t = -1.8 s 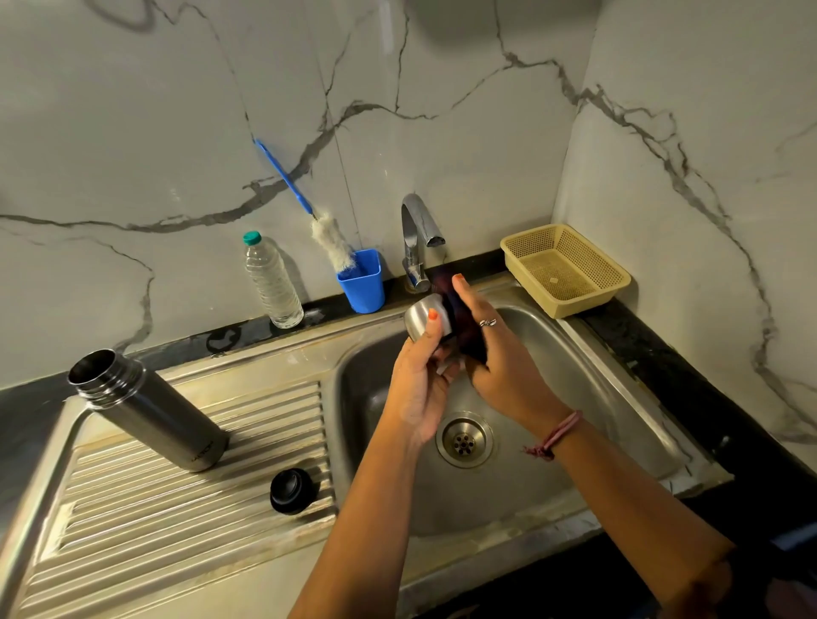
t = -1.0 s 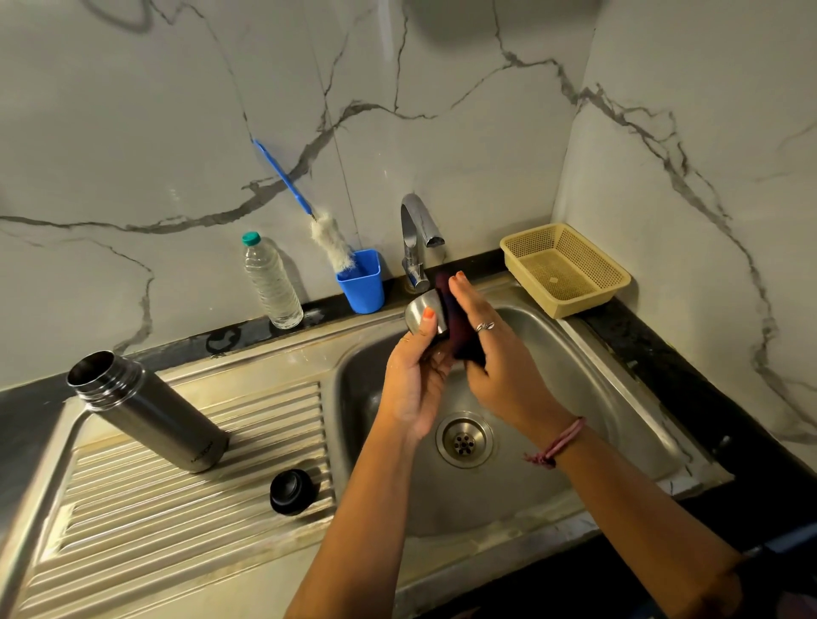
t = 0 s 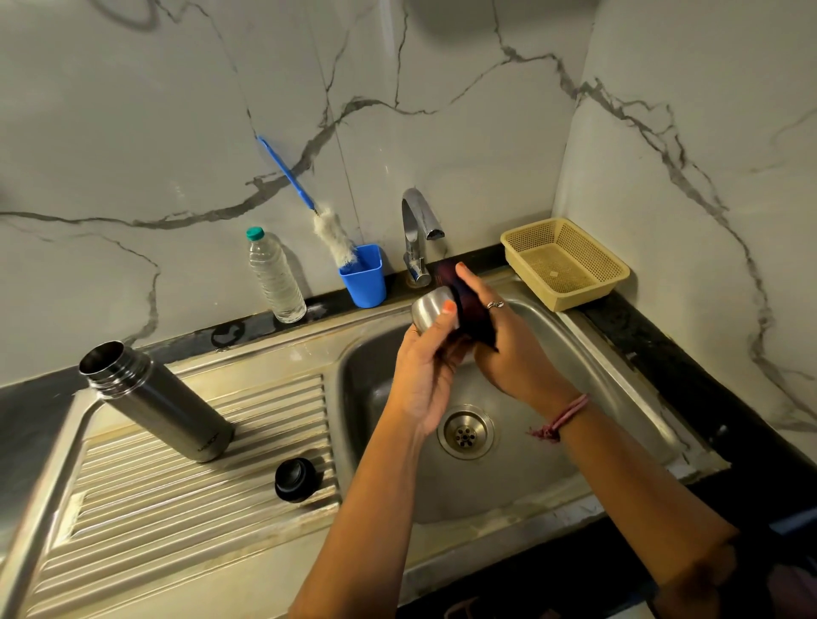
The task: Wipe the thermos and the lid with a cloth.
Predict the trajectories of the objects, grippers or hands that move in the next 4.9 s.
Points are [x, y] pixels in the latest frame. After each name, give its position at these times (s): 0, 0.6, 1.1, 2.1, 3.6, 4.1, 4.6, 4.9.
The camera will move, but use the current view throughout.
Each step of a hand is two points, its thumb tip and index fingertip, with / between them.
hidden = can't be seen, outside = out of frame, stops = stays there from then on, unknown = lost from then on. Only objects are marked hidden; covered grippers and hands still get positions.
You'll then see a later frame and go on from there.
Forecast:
steel thermos cup lid: [434, 311] [429, 311] [443, 305] [437, 336] [426, 326] [418, 332] [345, 355] [302, 377]
dark checkered cloth: [467, 308] [457, 317] [477, 312] [462, 334] [452, 336] [447, 336] [419, 351] [405, 360]
left hand: [453, 310]/[461, 303] [444, 305]/[461, 301] [456, 321]/[457, 314] [457, 353]/[446, 333] [433, 338]/[446, 339] [410, 332]/[432, 338] [353, 350]/[332, 362] [324, 391]/[293, 364]
right hand: [468, 340]/[459, 270] [461, 353]/[452, 281] [473, 349]/[469, 276] [477, 365]/[452, 311] [456, 371]/[452, 305] [447, 373]/[446, 303] [431, 376]/[426, 323] [413, 380]/[412, 337]

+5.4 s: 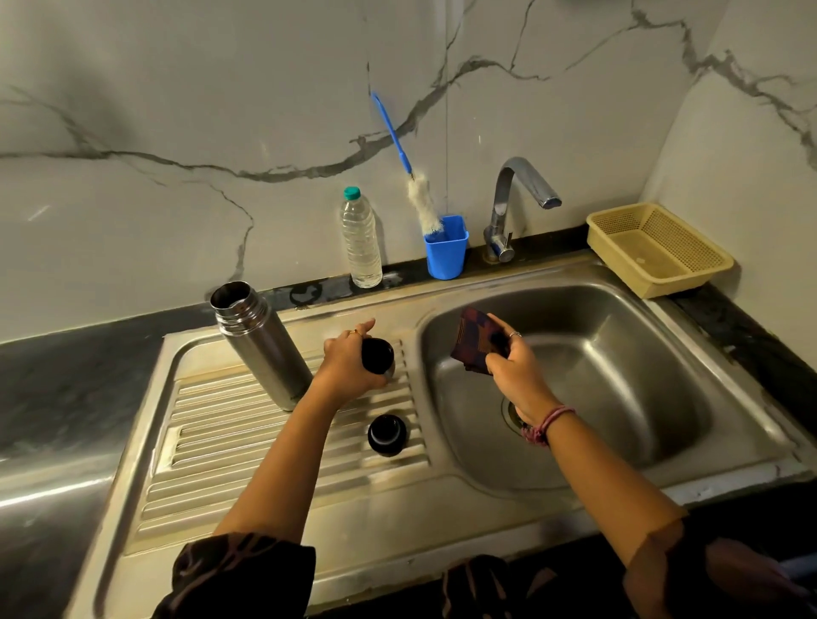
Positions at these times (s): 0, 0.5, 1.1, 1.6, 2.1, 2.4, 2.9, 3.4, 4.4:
steel thermos cup lid: [375, 357] [372, 372] stops
dark checkered cloth: [477, 341] [474, 345] [493, 333] [538, 323] [591, 310] [628, 293] [633, 291] [636, 301] [668, 231]
left hand: [391, 377]/[370, 322] [389, 390]/[361, 334] [457, 343]/[442, 339] [522, 326]/[530, 324] [602, 297]/[601, 296] [666, 338]/[630, 283] [619, 303]/[608, 277] [601, 316]/[591, 318] [637, 214]/[647, 198]
right hand: [486, 357]/[487, 320] [485, 364]/[485, 327] [512, 318]/[510, 308] [571, 303]/[544, 306] [617, 314]/[607, 277] [661, 290]/[616, 285] [676, 286]/[658, 278] [672, 289]/[665, 260] [718, 251]/[704, 238]

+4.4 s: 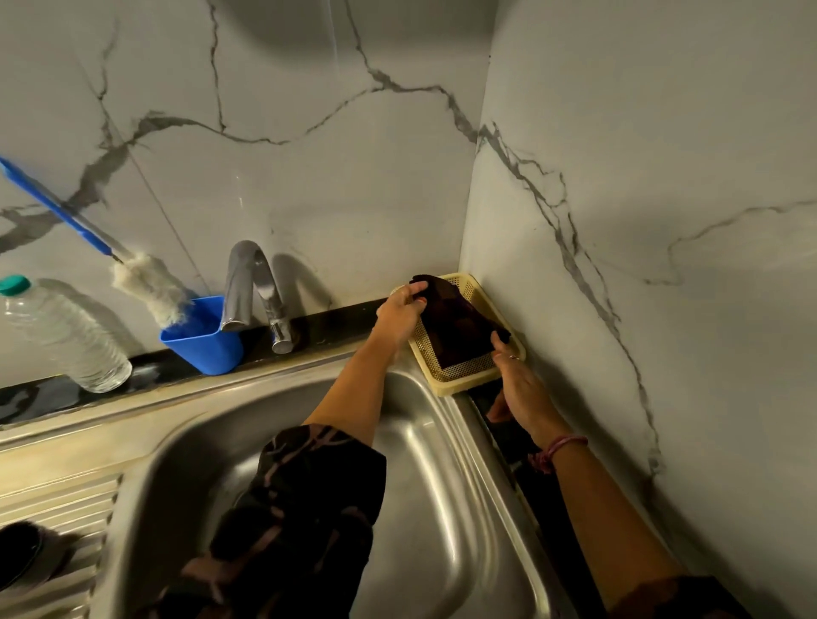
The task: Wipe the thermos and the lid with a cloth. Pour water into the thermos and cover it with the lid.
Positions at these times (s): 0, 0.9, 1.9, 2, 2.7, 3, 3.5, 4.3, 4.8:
dark checkered cloth: [456, 322] [450, 341] stops
clear plastic water bottle: [69, 336] [69, 336] [69, 336] [69, 336] [69, 336] [69, 336] [73, 363] outside outside
teal bottle cap: [14, 285] [14, 285] [14, 285] [14, 285] [14, 285] [14, 285] [18, 318] outside outside
left hand: [424, 300]/[435, 281] [382, 347]/[386, 329] [59, 540]/[67, 508] outside outside [6, 406]/outside [18, 445]/outside outside outside
right hand: [497, 352]/[492, 331] [485, 358]/[490, 367] [235, 440]/[241, 440] [186, 448]/[195, 436] [14, 329]/[21, 312] [0, 300]/outside outside/[8, 300] outside outside

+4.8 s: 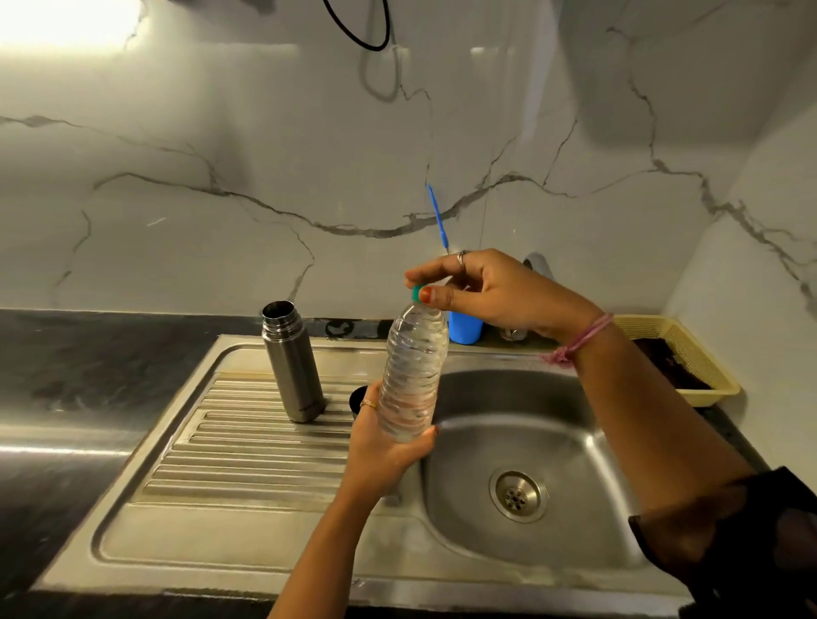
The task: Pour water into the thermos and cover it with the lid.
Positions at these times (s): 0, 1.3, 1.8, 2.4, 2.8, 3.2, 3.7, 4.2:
clear plastic water bottle: [412, 368] [335, 397] [313, 419] [318, 411] [343, 387] [376, 376] [408, 364] [427, 361]
teal bottle cap: [421, 294] [379, 361] [366, 531] stops
left hand: [443, 436]/[407, 384] [332, 472]/[310, 423] [310, 491]/[290, 444] [316, 480]/[294, 434] [346, 456]/[326, 402] [320, 426]/[304, 378] [322, 376]/[282, 344] [319, 364]/[290, 340]
right hand: [423, 294]/[408, 277] [375, 390]/[376, 356] [354, 551]/[360, 514] [340, 457]/[354, 428] [283, 406]/[306, 371] [330, 368]/[348, 351] [366, 353]/[384, 342] [389, 350]/[405, 337]

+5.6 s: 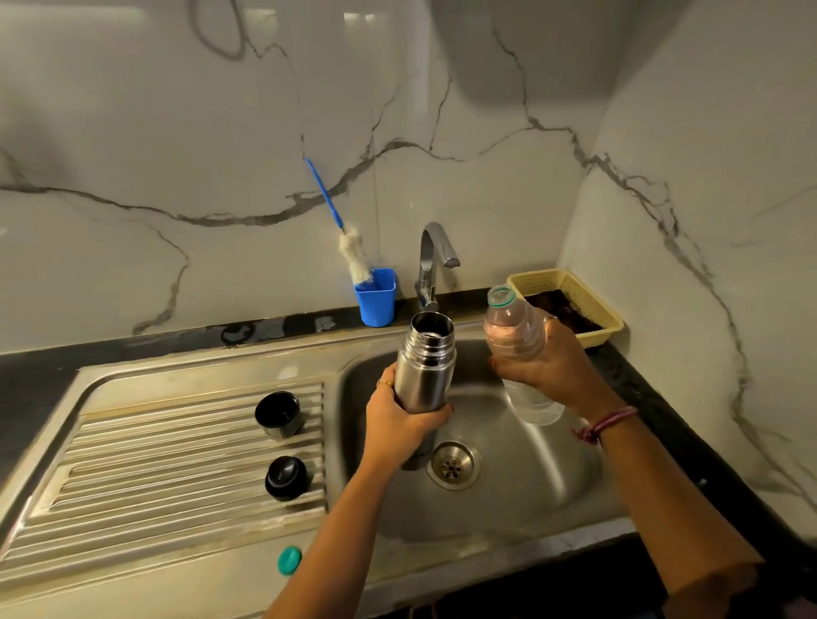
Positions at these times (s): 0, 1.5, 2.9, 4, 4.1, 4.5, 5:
clear plastic water bottle: [522, 354] [536, 324] [551, 307] [563, 287] [563, 286] [563, 284] [565, 279]
right hand: [490, 366]/[497, 331] [505, 354]/[505, 292] [517, 339]/[516, 281] [522, 316]/[524, 258] [522, 315]/[524, 257] [524, 312]/[523, 256] [524, 304]/[525, 252]

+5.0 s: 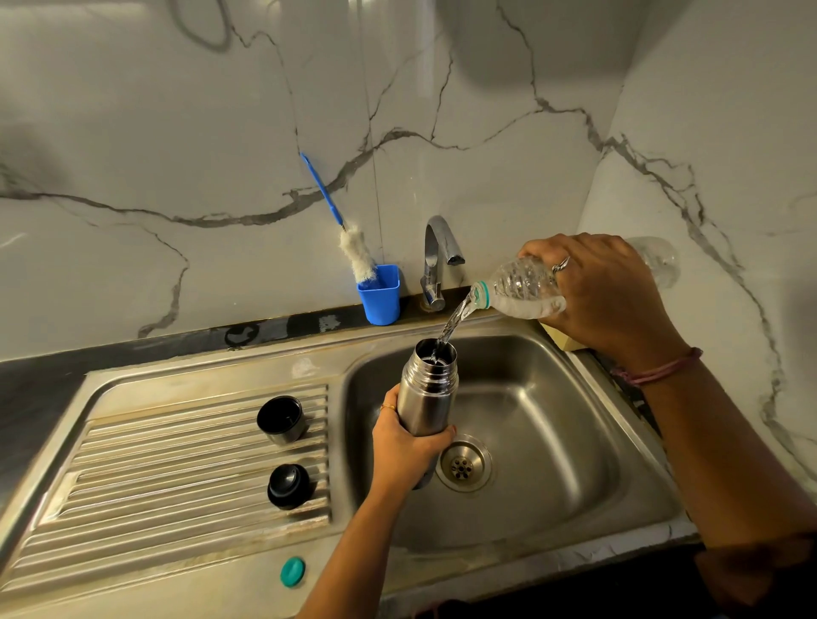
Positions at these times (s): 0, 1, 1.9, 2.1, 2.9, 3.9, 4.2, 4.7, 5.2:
clear plastic water bottle: [577, 278] [581, 270] [581, 264] [583, 261] [580, 251] [543, 248] [532, 241] [531, 234] [517, 261]
right hand: [532, 305]/[533, 250] [542, 290]/[534, 243] [546, 266]/[530, 233] [550, 257]/[529, 232] [540, 243]/[517, 228] [494, 257]/[471, 254] [479, 260]/[459, 255] [468, 263]/[452, 251] [483, 265]/[458, 259]

